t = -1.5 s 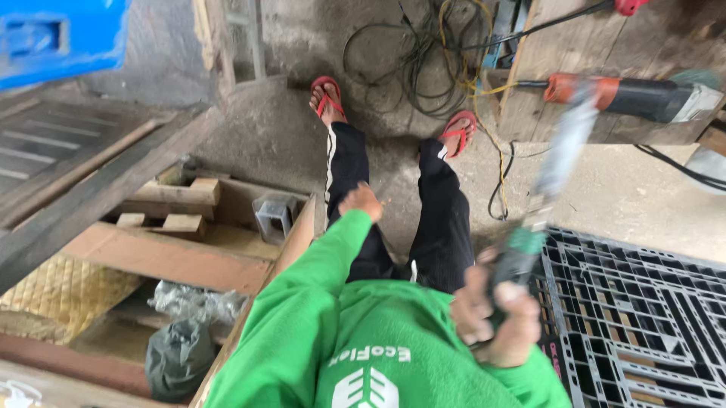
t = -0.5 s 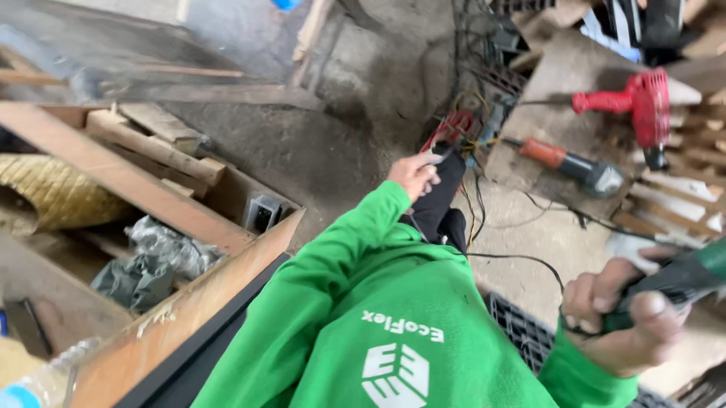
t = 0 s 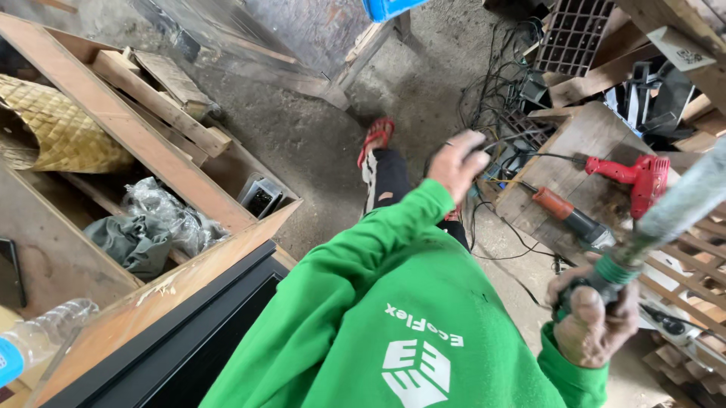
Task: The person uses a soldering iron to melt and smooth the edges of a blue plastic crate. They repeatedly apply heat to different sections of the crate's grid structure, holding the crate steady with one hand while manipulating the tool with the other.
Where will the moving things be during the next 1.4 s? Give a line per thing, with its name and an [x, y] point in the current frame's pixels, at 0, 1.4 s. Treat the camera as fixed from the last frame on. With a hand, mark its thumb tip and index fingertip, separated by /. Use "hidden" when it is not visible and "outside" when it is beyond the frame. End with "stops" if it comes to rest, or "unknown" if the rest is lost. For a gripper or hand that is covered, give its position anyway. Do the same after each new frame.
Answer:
soldering iron with green handle: [635, 249] [461, 138]
blue plastic crate: [391, 8] [513, 55]
left hand: [483, 157]/[480, 138] outside
right hand: [590, 287]/[592, 265] [437, 193]/[461, 167]

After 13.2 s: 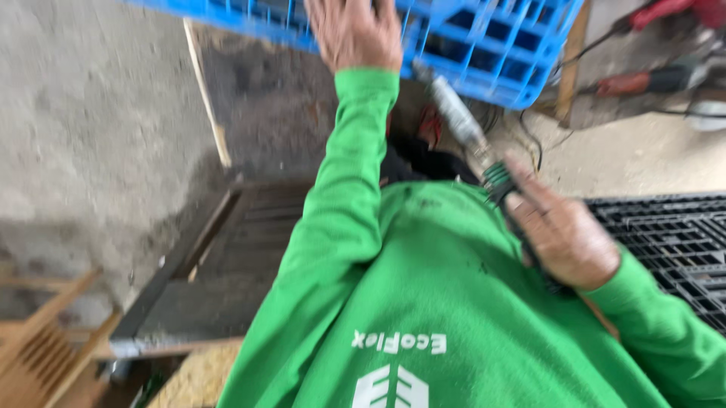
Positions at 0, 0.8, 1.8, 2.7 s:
soldering iron with green handle: [481, 156] [666, 147] outside outside
blue plastic crate: [437, 40] outside outside [337, 22]
left hand: outside outside [527, 76]/[512, 57] [318, 167]/[326, 166]
right hand: [510, 198]/[502, 149] [660, 221]/[656, 181] outside outside

